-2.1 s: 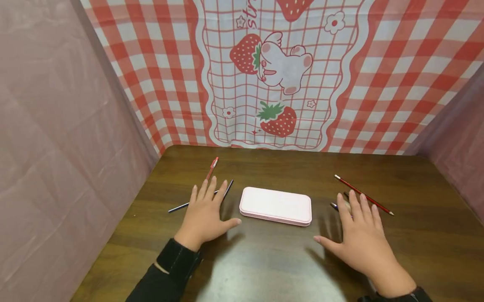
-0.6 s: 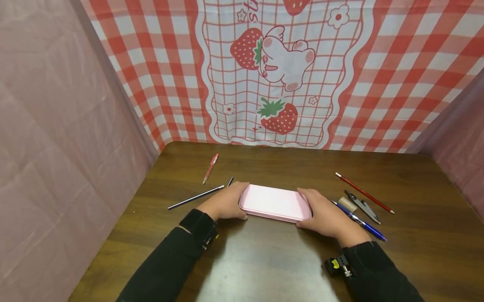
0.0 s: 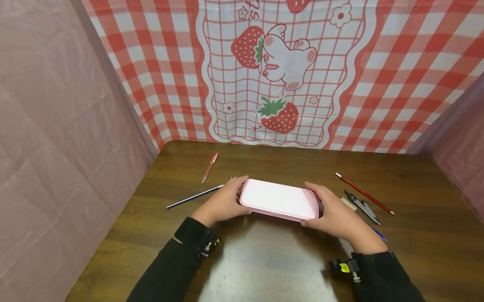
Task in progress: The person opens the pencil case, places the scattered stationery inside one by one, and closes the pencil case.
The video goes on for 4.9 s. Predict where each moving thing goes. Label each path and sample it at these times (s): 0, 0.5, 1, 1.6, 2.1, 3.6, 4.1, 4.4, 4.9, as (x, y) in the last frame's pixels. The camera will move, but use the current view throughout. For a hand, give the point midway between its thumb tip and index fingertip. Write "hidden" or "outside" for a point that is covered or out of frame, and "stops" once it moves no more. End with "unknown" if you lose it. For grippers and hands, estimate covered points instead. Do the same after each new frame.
pink pencil case: (278, 200) (282, 199) (284, 202) (289, 205) (290, 195) stops
left hand: (255, 192) (257, 190) (261, 192) (266, 196) (270, 191) (275, 197) (270, 192) stops
right hand: (307, 202) (311, 201) (313, 207) (316, 211) (308, 205) (304, 204) (322, 190) stops

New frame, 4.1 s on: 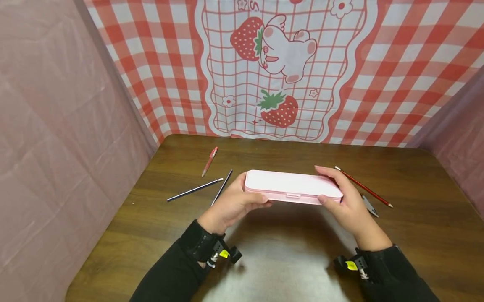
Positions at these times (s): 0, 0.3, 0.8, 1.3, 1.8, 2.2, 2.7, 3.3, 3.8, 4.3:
pink pencil case: (293, 187) (292, 189) (291, 190) (285, 200) (281, 208) (279, 212) (279, 213) (280, 212) (280, 209) (280, 203)
left hand: (269, 185) (268, 188) (267, 187) (258, 199) (256, 208) (254, 211) stops
right hand: (321, 183) (319, 184) (318, 185) (310, 190) (306, 194) (304, 196) (304, 196) (310, 195) (319, 186) (315, 185)

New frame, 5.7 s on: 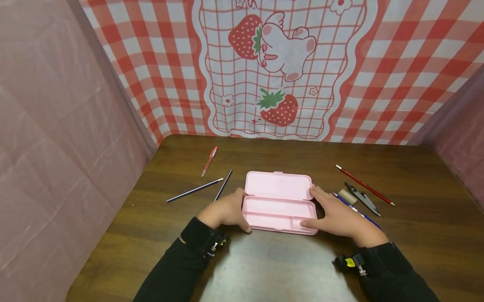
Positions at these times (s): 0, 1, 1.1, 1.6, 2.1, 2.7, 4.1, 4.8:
red pencil: (365, 185) (365, 185) (365, 185) (365, 185) (365, 185) (365, 185) hidden (353, 172)
right hand: (309, 204) (315, 200) (320, 195) (345, 183) (353, 182) (362, 182) unknown

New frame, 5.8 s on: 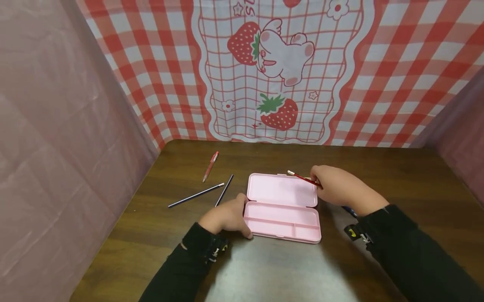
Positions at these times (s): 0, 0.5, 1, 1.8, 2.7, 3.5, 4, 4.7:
red pencil: (315, 184) (304, 194) (286, 208) (280, 219) (266, 219) (277, 220) stops
right hand: (317, 186) (307, 197) (292, 211) (288, 222) (276, 219) (283, 219) (292, 213) (344, 196)

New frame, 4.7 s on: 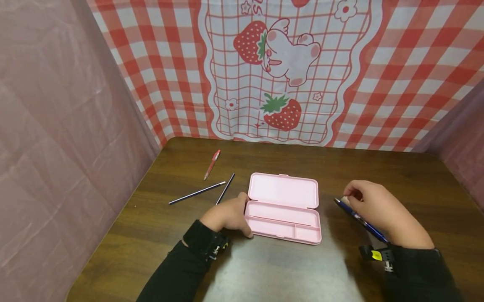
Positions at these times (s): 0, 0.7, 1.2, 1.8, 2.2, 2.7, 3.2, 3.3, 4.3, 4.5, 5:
gray drawing compass: (366, 205) (366, 205) (360, 200) (361, 197) (361, 198) (361, 195) (350, 188) (344, 187) (321, 192) (316, 197) (291, 208)
right hand: (347, 198) (366, 196) (368, 202) (367, 202) (367, 203) (368, 201) (354, 195) (348, 194) (324, 197) (317, 200) (295, 211)

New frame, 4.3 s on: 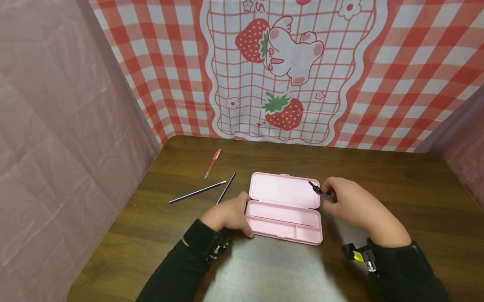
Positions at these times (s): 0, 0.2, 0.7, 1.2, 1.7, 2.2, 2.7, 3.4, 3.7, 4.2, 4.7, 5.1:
gray drawing compass: (324, 193) (319, 198) (292, 209) (271, 222) (260, 227) (257, 228) (262, 229) (261, 230) (271, 229) stops
right hand: (326, 198) (319, 200) (296, 212) (278, 224) (268, 224) (266, 224) (269, 225) (269, 225) (271, 226) (295, 212) (331, 205) (350, 200)

